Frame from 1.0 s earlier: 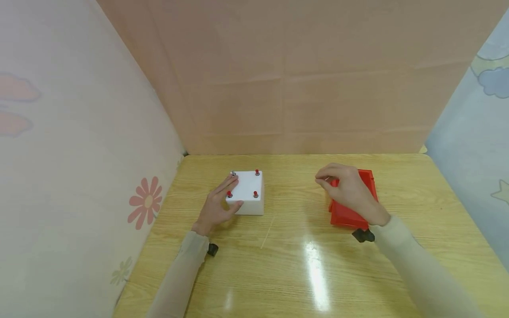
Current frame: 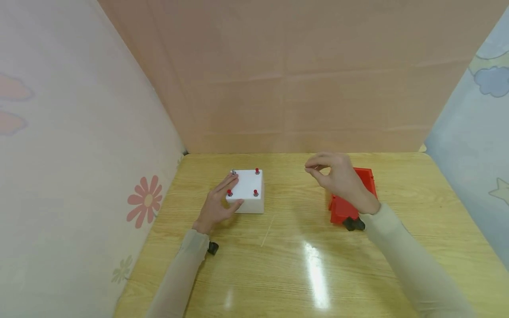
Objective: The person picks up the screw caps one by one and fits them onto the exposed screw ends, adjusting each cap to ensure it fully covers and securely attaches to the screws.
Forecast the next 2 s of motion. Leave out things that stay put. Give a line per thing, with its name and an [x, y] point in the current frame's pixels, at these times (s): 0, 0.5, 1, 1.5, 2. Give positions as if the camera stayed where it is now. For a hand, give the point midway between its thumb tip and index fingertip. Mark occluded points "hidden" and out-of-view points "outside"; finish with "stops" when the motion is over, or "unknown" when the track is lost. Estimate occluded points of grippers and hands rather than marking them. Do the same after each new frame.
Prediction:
small red screw cap: [308, 168] [304, 164] [299, 161] [292, 158] [288, 158]
right hand: [311, 171] [307, 168] [302, 164] [296, 161] [290, 160]

